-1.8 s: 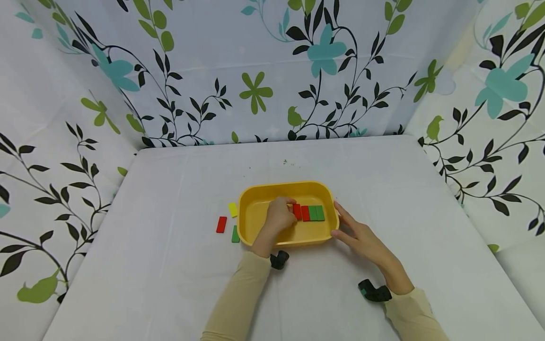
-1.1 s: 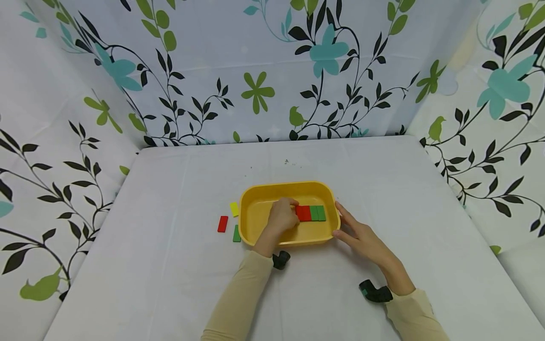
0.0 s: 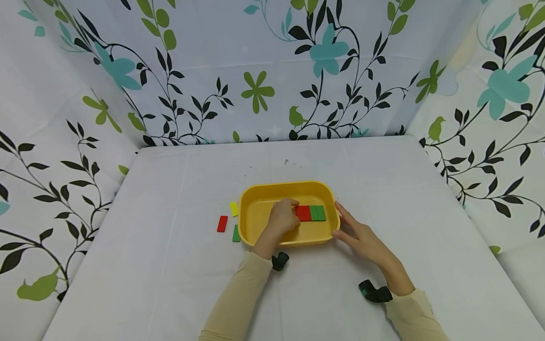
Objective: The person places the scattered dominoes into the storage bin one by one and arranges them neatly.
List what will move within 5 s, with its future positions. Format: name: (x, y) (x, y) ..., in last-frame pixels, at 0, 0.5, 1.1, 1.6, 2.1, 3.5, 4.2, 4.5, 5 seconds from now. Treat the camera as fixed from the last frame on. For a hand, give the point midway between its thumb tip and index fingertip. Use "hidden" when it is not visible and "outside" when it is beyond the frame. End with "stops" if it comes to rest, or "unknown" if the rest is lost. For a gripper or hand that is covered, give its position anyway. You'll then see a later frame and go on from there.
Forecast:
red domino: (222, 224) (222, 224) (222, 224) (222, 224) (222, 224) (223, 223) (222, 220) (219, 218) (219, 204)
left hand: (293, 211) (298, 202) (243, 194) (210, 207) (218, 218) (222, 223) (220, 220) (217, 218) (219, 204)

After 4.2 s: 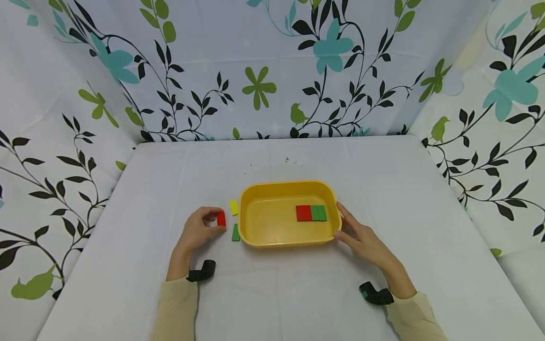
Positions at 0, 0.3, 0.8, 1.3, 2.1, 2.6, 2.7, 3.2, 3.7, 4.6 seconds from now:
red domino: (221, 219) (218, 217) (219, 203) (257, 195) (291, 202) (293, 206) (292, 207) (290, 210) stops
left hand: (220, 219) (217, 217) (218, 203) (257, 195) (287, 202) (289, 206) (288, 207) (287, 210) stops

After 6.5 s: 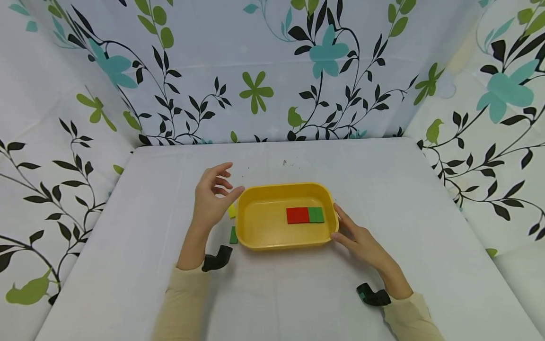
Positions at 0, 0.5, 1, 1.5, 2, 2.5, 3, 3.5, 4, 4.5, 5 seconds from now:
yellow domino: (232, 211) (232, 211) (232, 211) (232, 211) (232, 210) (231, 208) (221, 202) (241, 189) (271, 195) (282, 200) (283, 206)
left hand: (235, 177) (211, 194) (220, 203) (226, 208) (227, 210) (226, 208) (218, 202) (237, 191) (266, 196) (277, 202) (278, 208)

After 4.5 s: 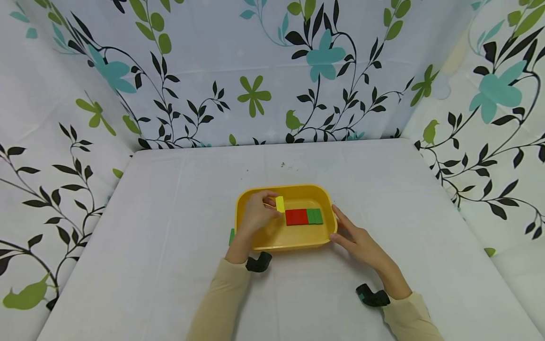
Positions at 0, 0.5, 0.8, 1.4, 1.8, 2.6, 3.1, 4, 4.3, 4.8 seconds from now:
yellow domino: (280, 204) (282, 209) (281, 214) (282, 218) stops
left hand: (276, 205) (277, 211) (276, 214) (276, 216) (276, 217) (276, 217) (276, 217) (237, 175) (205, 193) (228, 230)

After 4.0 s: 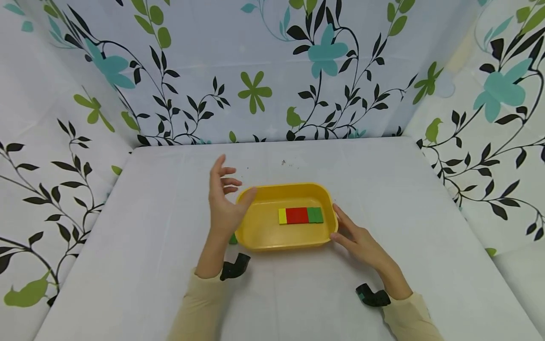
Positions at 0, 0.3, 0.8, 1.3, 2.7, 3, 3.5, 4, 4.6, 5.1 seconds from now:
green domino: (233, 239) (233, 239) (233, 239) (233, 239) (222, 226) (219, 214) (258, 198) (269, 201) (274, 208) (274, 213)
left hand: (238, 173) (206, 191) (228, 228) (229, 234) (219, 227) (217, 214) (253, 198) (266, 202) (269, 209) (270, 214)

